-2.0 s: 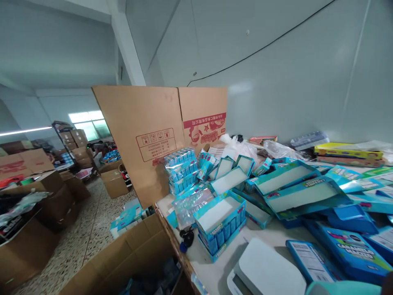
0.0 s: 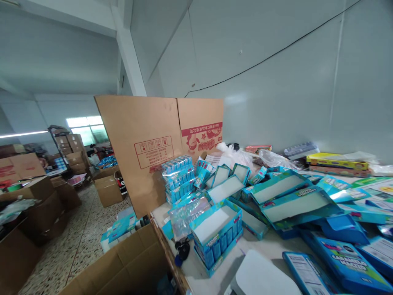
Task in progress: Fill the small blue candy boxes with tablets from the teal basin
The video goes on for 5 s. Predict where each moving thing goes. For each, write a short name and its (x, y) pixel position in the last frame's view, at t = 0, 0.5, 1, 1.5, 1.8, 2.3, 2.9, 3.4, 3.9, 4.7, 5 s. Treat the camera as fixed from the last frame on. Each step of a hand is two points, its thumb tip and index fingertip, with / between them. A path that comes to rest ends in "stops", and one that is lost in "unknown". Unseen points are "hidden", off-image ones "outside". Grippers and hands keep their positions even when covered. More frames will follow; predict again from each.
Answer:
small blue candy box: hidden hidden hidden hidden hidden hidden hidden outside (271, 262) (296, 257) outside

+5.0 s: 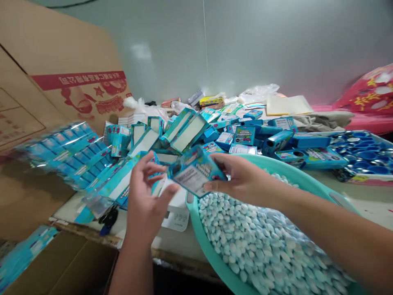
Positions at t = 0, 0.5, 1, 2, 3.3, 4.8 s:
small blue candy box: (196, 172) (224, 146) (225, 145) (172, 159) (168, 177) (169, 178)
left hand: (177, 183)/(155, 157) (183, 228)/(178, 214) (178, 227)/(177, 216) (175, 167)/(171, 162) (173, 177)/(168, 166) (156, 159)/(156, 155)
right hand: (202, 184)/(202, 172) (217, 149)/(217, 144) (216, 154)/(219, 143) (204, 197)/(201, 168) (221, 229)/(209, 204) (228, 184)/(216, 186)

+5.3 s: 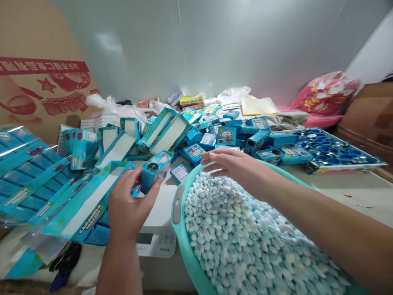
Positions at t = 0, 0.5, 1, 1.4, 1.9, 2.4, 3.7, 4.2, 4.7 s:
small blue candy box: (156, 170) (179, 174) (177, 174) (178, 179) (184, 180) (179, 181) (145, 206) stops
left hand: (159, 183)/(151, 171) (181, 187)/(193, 186) (174, 183)/(183, 179) (185, 191)/(196, 192) (185, 190)/(196, 192) (185, 191)/(195, 195) (118, 182)/(112, 177) (83, 185)/(86, 187) (78, 188)/(75, 189)
right hand: (207, 155)/(201, 160) (203, 159)/(200, 174) (201, 157)/(197, 179) (199, 158)/(193, 175) (198, 159)/(198, 176) (196, 162)/(191, 175) unknown

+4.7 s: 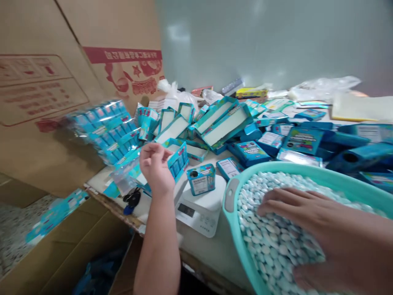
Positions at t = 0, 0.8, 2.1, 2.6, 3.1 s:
small blue candy box: (201, 179) (205, 176) (214, 159) (214, 176) (214, 176)
left hand: (162, 147)/(159, 148) (203, 180)/(193, 151) (215, 168)/(203, 153) (212, 157)/(199, 144) (195, 145)/(190, 142)

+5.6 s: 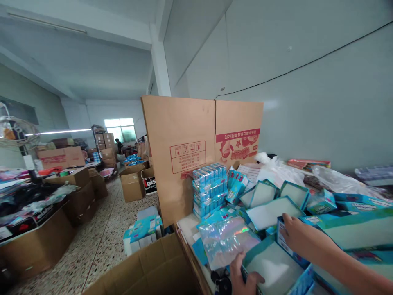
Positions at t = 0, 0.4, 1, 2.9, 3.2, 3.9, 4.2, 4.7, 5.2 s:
small blue candy box: (290, 240) (288, 239) (292, 225) stops
right hand: (284, 235)/(280, 233) (291, 235)/(282, 221) unknown

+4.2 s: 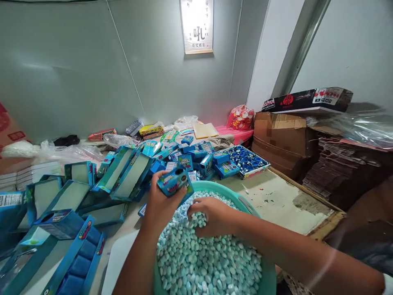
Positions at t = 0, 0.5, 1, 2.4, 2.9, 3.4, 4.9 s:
small blue candy box: (176, 184) (200, 192) stops
handful of pale blue tablets: (198, 220) (211, 223) (217, 207) (214, 173) (215, 173) (213, 179) (210, 184)
left hand: (186, 187)/(170, 174) (210, 186)/(195, 169) (212, 197)/(208, 179) (215, 196)/(213, 183) stops
right hand: (196, 237)/(188, 221) (208, 233)/(202, 226) (214, 220)/(206, 214) (200, 168)/(209, 173) (200, 169)/(208, 173) (202, 169)/(204, 175) (223, 160)/(198, 174)

